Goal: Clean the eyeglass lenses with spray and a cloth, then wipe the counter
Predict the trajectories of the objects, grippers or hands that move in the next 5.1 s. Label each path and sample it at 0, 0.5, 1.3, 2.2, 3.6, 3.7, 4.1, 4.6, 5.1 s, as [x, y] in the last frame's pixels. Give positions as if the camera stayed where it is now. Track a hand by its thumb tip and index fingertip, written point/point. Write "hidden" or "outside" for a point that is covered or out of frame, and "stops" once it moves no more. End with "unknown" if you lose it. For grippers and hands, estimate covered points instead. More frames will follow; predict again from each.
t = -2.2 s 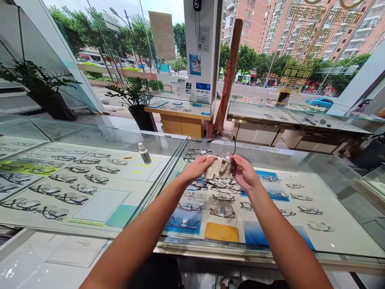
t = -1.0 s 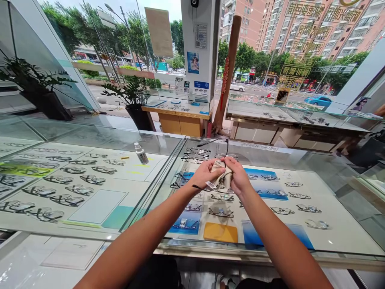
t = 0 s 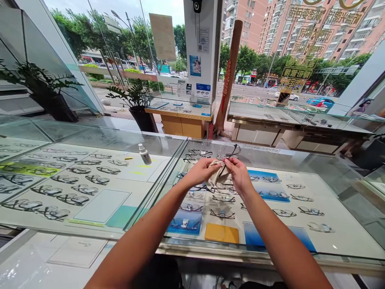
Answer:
thin metal-rimmed eyeglasses: [225, 161] [230, 161] [235, 158] [236, 159] [242, 107] [242, 109] [239, 111] [240, 112] [242, 113]
beige cleaning cloth: [218, 174] [198, 169] [163, 160] stops
left hand: [224, 166]/[221, 171] [175, 144]/[179, 141] [202, 154]/[199, 146] [230, 171]/[230, 166] [197, 103]/[200, 91] [199, 104]/[201, 90] [201, 108]/[202, 94] [204, 108]/[204, 95] [205, 110]/[207, 97]
right hand: [225, 160]/[225, 161] [232, 156]/[232, 158] [244, 151]/[244, 152] [240, 152]/[241, 153] [305, 101]/[291, 98] [300, 108]/[293, 102] [284, 111]/[278, 106] [285, 114]/[281, 108] [287, 112]/[282, 107]

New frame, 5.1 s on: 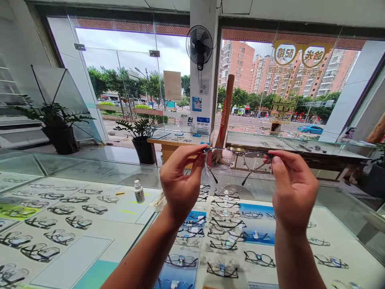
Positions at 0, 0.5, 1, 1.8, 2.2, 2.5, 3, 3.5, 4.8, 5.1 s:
thin metal-rimmed eyeglasses: [237, 159] [237, 159] [236, 159] [236, 159] [234, 158] [234, 157] [237, 157] [238, 156] [225, 170] [225, 181]
left hand: [204, 156]/[206, 147] [206, 158]/[208, 147] [206, 154]/[207, 144] [205, 155]/[206, 143] [203, 155]/[203, 144] [206, 156]/[203, 148] [207, 150]/[209, 146] [209, 150]/[209, 146] [210, 150]/[210, 147] [216, 156]/[217, 153]
right hand: [275, 158]/[270, 154] [275, 159]/[270, 154] [274, 160]/[271, 156] [275, 158]/[271, 155] [269, 154]/[267, 153] [272, 154]/[269, 152] [273, 154]/[272, 152] [271, 153]/[272, 151] [241, 161]/[235, 159] [224, 176]/[225, 182]

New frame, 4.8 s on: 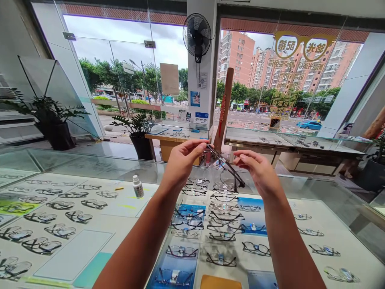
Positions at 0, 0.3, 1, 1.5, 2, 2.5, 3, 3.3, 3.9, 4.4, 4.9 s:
thin metal-rimmed eyeglasses: [224, 165] [223, 175] [223, 159] [214, 169] [202, 195] [192, 200] [193, 205] [193, 205] [193, 205] hidden hidden
black-framed eyeglasses: hidden hidden hidden hidden hidden [200, 190] [200, 190] [200, 191] [201, 178] [220, 183] [229, 187]
left hand: [208, 145]/[209, 142] [214, 151]/[215, 148] [223, 161]/[221, 166] [210, 170]/[209, 171] [198, 190]/[199, 191] [187, 198]/[189, 199] [192, 197]/[193, 198] [193, 198]/[195, 197] [195, 187]/[202, 182] [213, 195]/[222, 185] [226, 198]/[231, 189]
right hand: [240, 155]/[234, 154] [222, 170]/[223, 176] [226, 160]/[224, 162] [233, 158]/[232, 165] [231, 157]/[236, 173] [231, 159]/[240, 182] [221, 164]/[227, 186] [228, 162]/[233, 189] [231, 165]/[233, 192] [230, 188]/[235, 195] [230, 192]/[239, 192]

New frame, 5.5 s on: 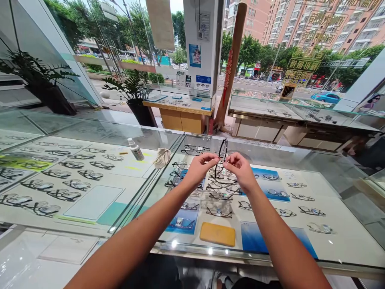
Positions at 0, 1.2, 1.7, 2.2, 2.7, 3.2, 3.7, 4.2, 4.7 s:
black-framed eyeglasses: [221, 159] [220, 160] [215, 158] [217, 159] [225, 157] [227, 158] [224, 157] [228, 158] [230, 159]
left hand: [221, 160]/[219, 160] [222, 160]/[218, 163] [216, 157]/[215, 160] [218, 160]/[217, 163] [219, 161]/[217, 163] [216, 156]/[213, 157] [212, 154]/[211, 156] [221, 164]/[221, 165] [157, 137]/[146, 125]
right hand: [222, 164]/[233, 163] [223, 163]/[230, 164] [240, 154]/[241, 157] [242, 159]/[240, 162] [227, 162]/[234, 152] [237, 159]/[242, 148] [236, 157]/[238, 150] [217, 167]/[214, 162] [226, 161]/[222, 157]

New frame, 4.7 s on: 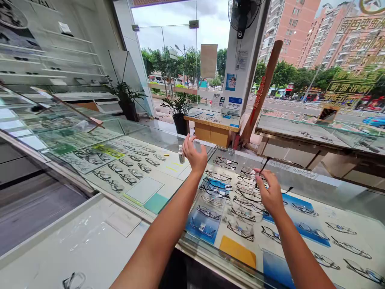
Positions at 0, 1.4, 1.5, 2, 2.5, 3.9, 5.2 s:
black-framed eyeglasses: [261, 175] [268, 173] [264, 174] [258, 178] [255, 179] [269, 173] [267, 175]
beige cleaning cloth: [203, 163] [203, 163] [203, 163] [203, 163] [203, 163] [203, 163] [194, 161]
small spray bottle: [181, 154] [236, 166] [238, 171] [241, 172] [244, 171] [191, 144] [187, 156]
left hand: [201, 147]/[197, 136] [238, 158]/[238, 169] [238, 157]/[241, 173] [244, 165]/[244, 175] [247, 167]/[243, 176] [196, 145]/[195, 145] [209, 163]/[206, 161]
right hand: [257, 177]/[253, 171] [265, 174]/[260, 174] [263, 175]/[257, 176] [256, 178]/[252, 185] [253, 180]/[249, 188] [268, 172]/[262, 176] [268, 174]/[261, 177]

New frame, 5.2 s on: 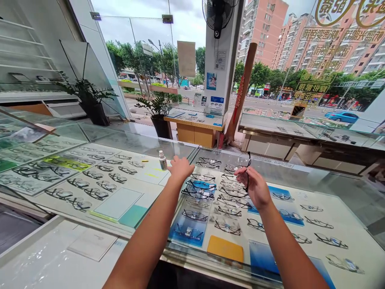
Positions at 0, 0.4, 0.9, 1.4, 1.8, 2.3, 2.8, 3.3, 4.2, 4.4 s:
black-framed eyeglasses: [245, 171] [245, 172] [248, 169] [255, 166] [252, 168] [246, 171] [241, 172] [248, 172] [253, 173] [258, 172]
beige cleaning cloth: [173, 165] [184, 163] [220, 162] [226, 182] [228, 184] [226, 184] [227, 182] [229, 185] [235, 190] [237, 191]
left hand: [191, 165]/[187, 163] [184, 167]/[179, 160] [218, 161]/[218, 157] [228, 173]/[233, 173] [229, 170]/[227, 171] [225, 167]/[221, 164] [227, 167]/[223, 164] [227, 176]/[227, 171] [229, 187]/[231, 184] [230, 182]/[228, 181]
right hand: [246, 170]/[240, 174] [245, 170]/[240, 174] [249, 168]/[243, 172] [257, 165]/[251, 167] [254, 167]/[248, 171] [248, 170]/[242, 175] [240, 174]/[235, 180] [248, 169]/[242, 173] [256, 167]/[253, 172] [261, 166]/[258, 170]

